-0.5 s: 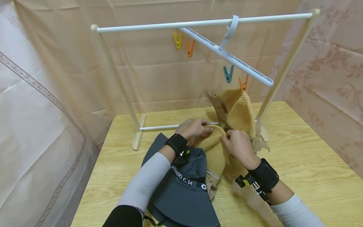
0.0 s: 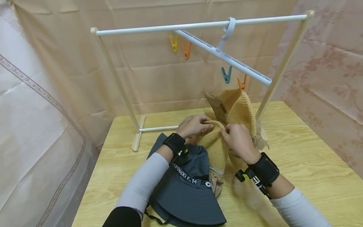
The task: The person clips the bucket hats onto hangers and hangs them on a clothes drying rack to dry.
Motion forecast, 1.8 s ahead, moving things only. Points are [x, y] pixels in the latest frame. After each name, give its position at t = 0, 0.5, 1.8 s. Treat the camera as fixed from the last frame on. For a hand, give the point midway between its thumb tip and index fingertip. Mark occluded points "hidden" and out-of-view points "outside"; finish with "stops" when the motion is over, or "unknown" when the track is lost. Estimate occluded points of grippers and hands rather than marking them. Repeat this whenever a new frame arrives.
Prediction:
woven straw bucket hat with beige fabric brim: [214, 152] [221, 150] [228, 140]
left hand: [214, 125] [217, 121] [217, 109]
right hand: [224, 134] [228, 130] [234, 115]

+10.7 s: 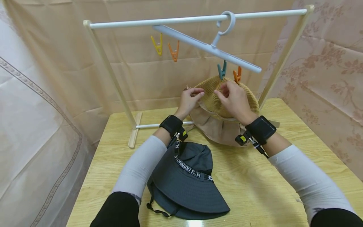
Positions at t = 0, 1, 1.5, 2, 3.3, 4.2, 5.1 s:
left hand: [204, 92] [200, 104] [198, 108] [195, 113] [195, 128] [191, 136] [190, 142]
right hand: [219, 90] [216, 106] [214, 114] [212, 121] [207, 135] [206, 145] [207, 157]

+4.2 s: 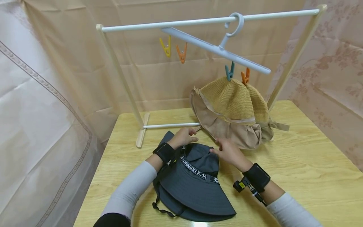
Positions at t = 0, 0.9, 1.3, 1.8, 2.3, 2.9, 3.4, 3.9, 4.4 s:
left hand: [198, 137] [196, 143] [196, 147] [195, 149] stops
right hand: [213, 146] [213, 158] [214, 160] stops

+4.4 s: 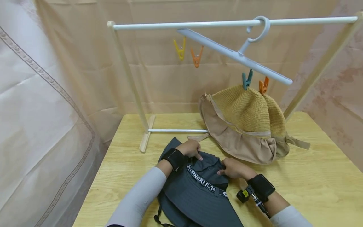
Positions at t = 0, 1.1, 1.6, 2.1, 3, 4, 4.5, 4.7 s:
dark gray bucket hat with lettered band: [198, 189] [199, 187] [198, 187] [198, 187] [198, 179] [200, 181] [200, 181] [200, 177]
left hand: [200, 155] [200, 154] [197, 157] [193, 156] [193, 146] [196, 153] [198, 147] [197, 145]
right hand: [221, 173] [215, 166] [215, 170] [214, 168] [218, 167] [216, 165] [218, 159] [218, 155]

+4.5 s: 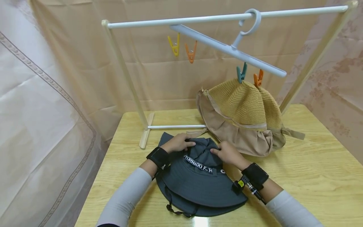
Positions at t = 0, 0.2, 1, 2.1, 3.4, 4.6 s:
dark gray bucket hat with lettered band: [199, 175] [198, 171] [200, 161] [202, 156] [197, 143] [198, 134]
left hand: [197, 142] [195, 140] [192, 124] [197, 119] [193, 108] [191, 96]
right hand: [216, 153] [216, 149] [214, 137] [217, 131] [215, 126] [209, 114]

